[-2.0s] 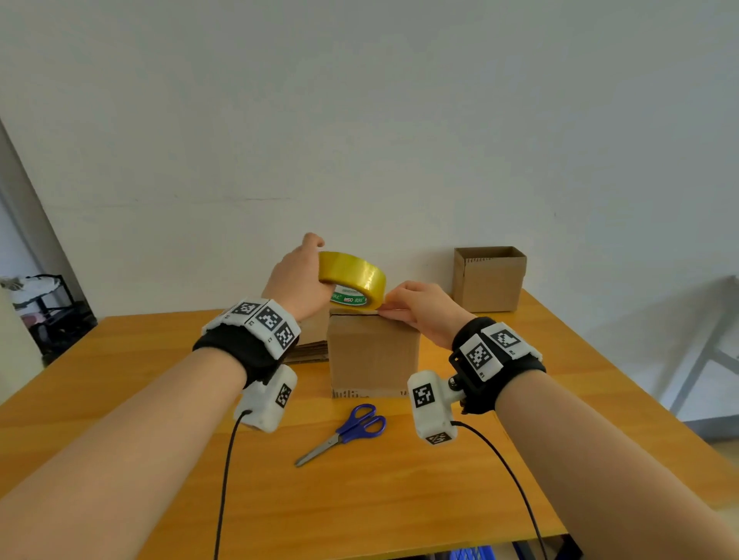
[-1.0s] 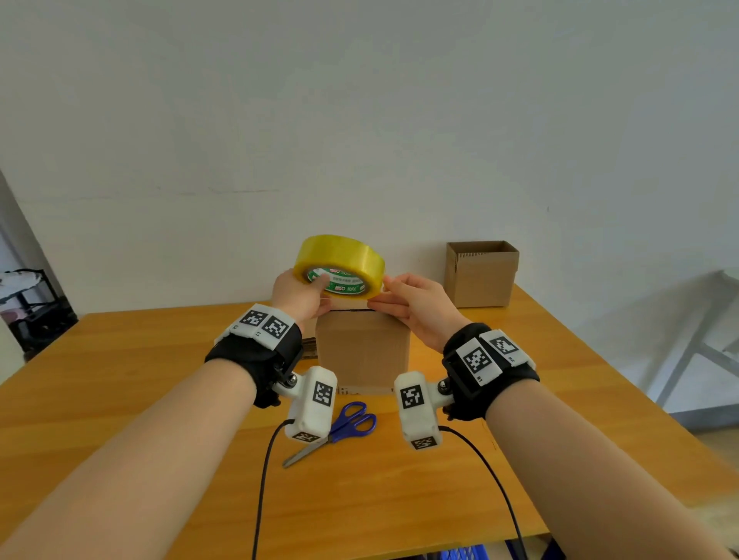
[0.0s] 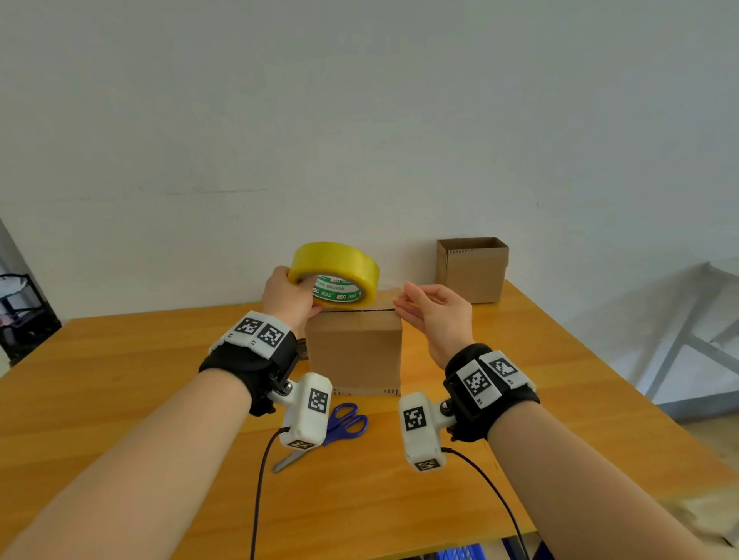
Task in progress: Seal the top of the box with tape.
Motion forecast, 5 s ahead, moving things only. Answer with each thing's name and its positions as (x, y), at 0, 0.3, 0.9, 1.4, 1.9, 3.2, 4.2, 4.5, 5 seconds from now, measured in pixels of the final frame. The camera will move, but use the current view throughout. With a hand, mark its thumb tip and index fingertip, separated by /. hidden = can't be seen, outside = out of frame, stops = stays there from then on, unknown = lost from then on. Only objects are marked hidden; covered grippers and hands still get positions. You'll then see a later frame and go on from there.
yellow tape roll: (335, 275) (334, 276) (347, 273) (343, 275) (342, 275) (345, 276) (271, 293) (270, 301) (272, 311)
left hand: (314, 276)/(311, 279) (319, 283)/(320, 284) (332, 271)/(322, 290) (327, 257)/(319, 273) (325, 261)/(319, 275) (329, 278)/(319, 287) (244, 280)/(246, 268) (242, 290)/(244, 278) (247, 301)/(247, 289)
right hand: (409, 288)/(408, 291) (408, 292)/(408, 293) (415, 293)/(413, 298) (419, 308)/(419, 307) (410, 321)/(409, 327) (353, 355)/(373, 292) (356, 354)/(371, 290) (356, 355)/(371, 290) (333, 356)/(347, 282)

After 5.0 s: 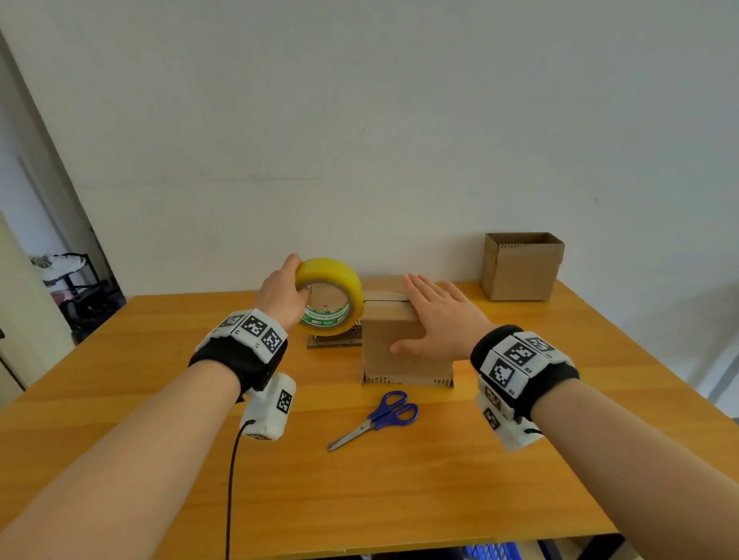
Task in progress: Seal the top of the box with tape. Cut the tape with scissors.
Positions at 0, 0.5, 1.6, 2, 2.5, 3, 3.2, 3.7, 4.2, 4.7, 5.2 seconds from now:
yellow tape roll: (327, 297) (326, 299) (315, 337) (314, 343) (302, 348) (300, 356) (294, 353) (292, 355) (292, 359) (295, 359) (290, 342)
blue-handled scissors: (375, 420) (375, 420) (375, 420) (375, 420) (375, 420) (371, 424) (370, 425) (372, 369) (357, 352) stops
small cardboard box: (408, 337) (408, 337) (407, 340) (399, 352) (382, 349) stops
left hand: (304, 285)/(304, 274) (303, 287)/(309, 274) (334, 321)/(324, 305) (343, 322)/(337, 308) (337, 324)/(331, 307) (333, 327)/(326, 315) (334, 332)/(326, 315) (328, 331)/(321, 314) (328, 330)/(319, 316) (329, 329)/(318, 315) (320, 334)/(317, 313)
right hand: (387, 343)/(402, 271) (353, 328)/(359, 280) (364, 331)/(359, 289) (358, 327)/(361, 323) (411, 399)/(391, 388) (396, 408)/(392, 399) (399, 415)/(391, 406) (368, 370)/(384, 395) (348, 347)/(363, 377) (350, 351)/(363, 375) (348, 359)/(361, 375)

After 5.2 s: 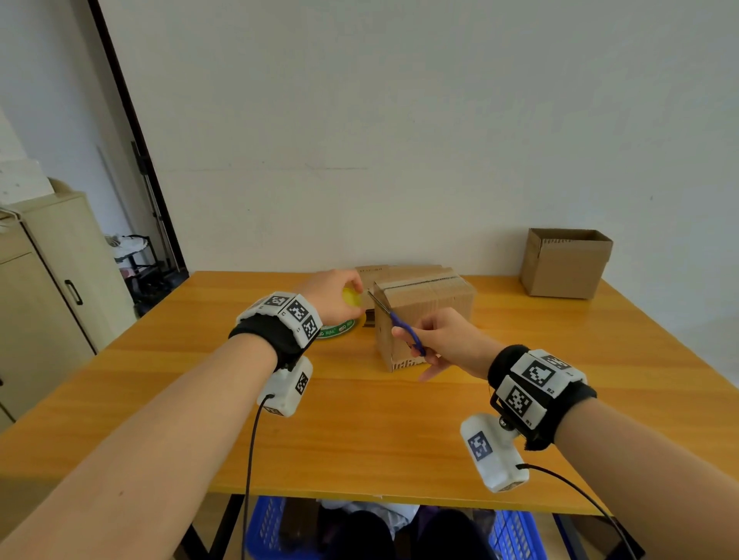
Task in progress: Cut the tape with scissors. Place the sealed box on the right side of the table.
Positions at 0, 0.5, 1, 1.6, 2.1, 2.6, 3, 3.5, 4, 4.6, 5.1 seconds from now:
yellow tape roll: (337, 314) (333, 308) (328, 331) (322, 348) (337, 352) stops
blue-handled scissors: (397, 322) (401, 321) (401, 327) (399, 332) (402, 352) (396, 379) (391, 380) (392, 388) stops
left hand: (364, 310)/(362, 291) (350, 315)/(354, 295) (357, 312)/(348, 319) (344, 359)/(349, 334) (374, 338)/(392, 277) (403, 306)/(391, 281) (387, 296)/(393, 266) (394, 298)/(397, 270) (397, 297)/(401, 270) (399, 299)/(398, 272) (401, 299)/(381, 267)
right hand: (392, 330)/(402, 346) (391, 329)/(403, 346) (391, 334)/(402, 350) (386, 335)/(403, 351) (393, 356)/(415, 369) (408, 390)/(415, 376) (406, 379)/(404, 377) (415, 302)/(413, 303) (423, 287)/(428, 267) (425, 290)/(451, 268) (426, 289)/(452, 267)

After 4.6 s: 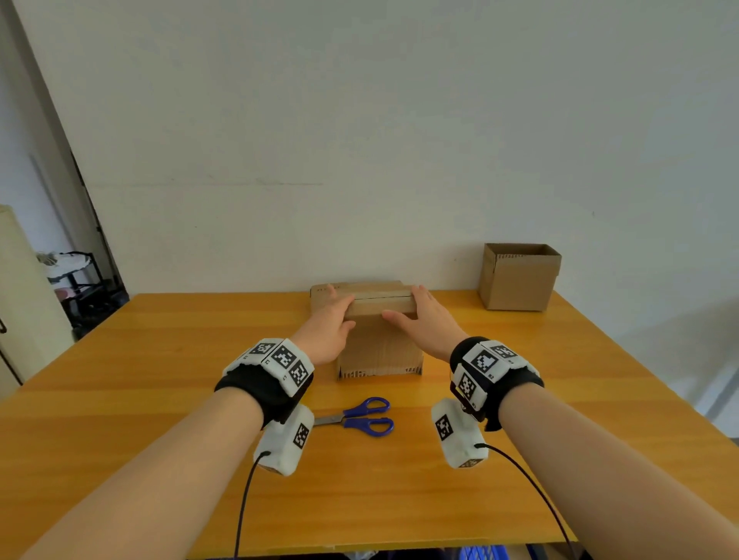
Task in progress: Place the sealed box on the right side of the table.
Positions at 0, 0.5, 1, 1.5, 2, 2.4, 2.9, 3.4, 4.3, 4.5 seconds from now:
small cardboard box: (380, 333) (379, 332) (375, 334) (375, 334) (375, 336) (376, 316) (375, 316) (377, 304) (436, 302) (478, 296)
left hand: (355, 322)/(354, 293) (356, 322)/(336, 288) (372, 320)/(358, 287) (359, 320)/(354, 311) (357, 314)/(343, 303) (336, 308)/(327, 304) (336, 288)/(331, 292) (332, 313)/(330, 292) (396, 267)/(395, 279) (442, 265)/(440, 277)
right hand: (382, 312)/(408, 287) (382, 310)/(409, 286) (370, 315)/(379, 291) (377, 316)/(403, 298) (408, 303)/(413, 304) (419, 299)/(419, 291) (421, 299)/(428, 292) (424, 335)/(428, 296) (487, 274)/(480, 273) (525, 265)/(518, 266)

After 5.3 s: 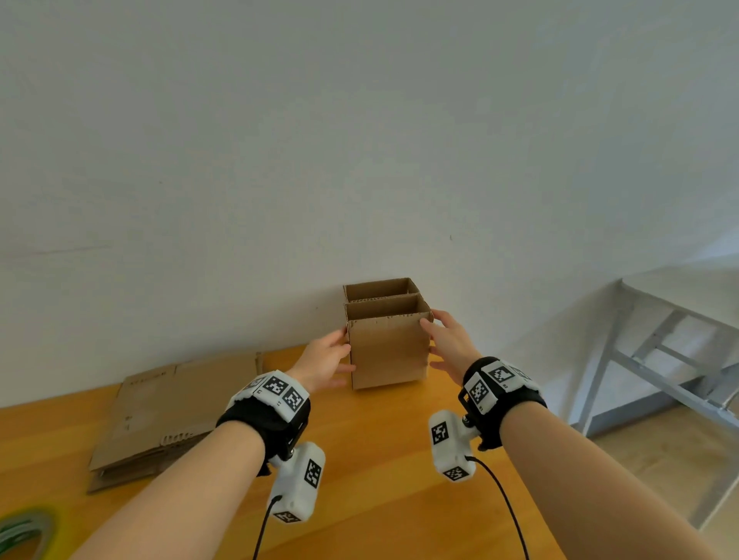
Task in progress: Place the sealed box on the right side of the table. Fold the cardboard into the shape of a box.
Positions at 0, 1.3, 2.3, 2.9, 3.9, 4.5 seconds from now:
foldable cardboard box blank: (179, 406) (179, 406) (181, 403) (171, 373) (202, 462) (182, 473)
left hand: (349, 344)/(346, 326) (127, 431)/(149, 408) (109, 434)/(115, 411) (96, 430)/(83, 395) (118, 509)/(106, 477) (58, 463)/(95, 438)
right hand: (423, 320)/(427, 310) (262, 392)/(274, 364) (210, 414)/(256, 372) (214, 377)/(266, 330) (270, 447)/(295, 401) (230, 464)/(273, 398)

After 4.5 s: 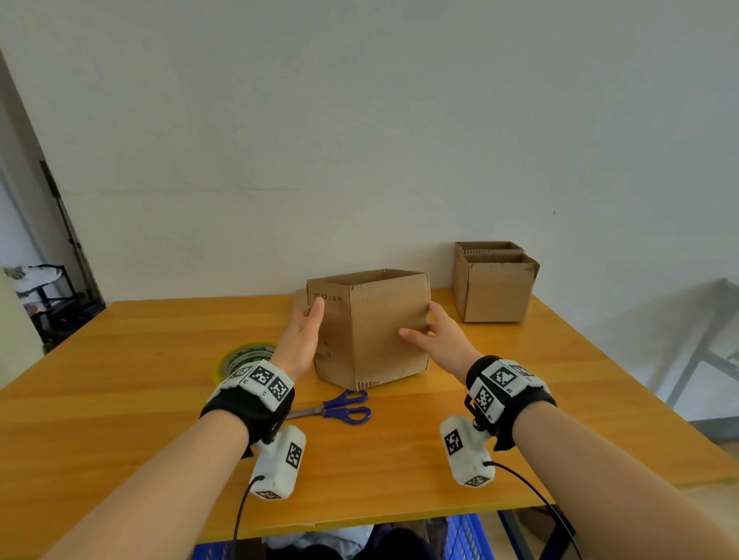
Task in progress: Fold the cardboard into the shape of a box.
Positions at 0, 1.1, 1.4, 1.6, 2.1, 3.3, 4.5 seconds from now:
foldable cardboard box blank: (368, 329) (375, 322) (373, 321) (372, 319) (369, 320) (350, 311) (354, 324)
left hand: (323, 293)/(315, 299) (336, 263)/(335, 287) (330, 279)/(331, 296) (330, 282)/(339, 300) (334, 289)/(332, 292) (317, 283)/(314, 286) (330, 315)/(324, 284)
right hand: (400, 328)/(421, 299) (428, 287)/(414, 300) (418, 288)/(407, 304) (418, 285)/(409, 299) (404, 300)/(404, 301) (383, 316)/(384, 276) (384, 318)/(387, 281)

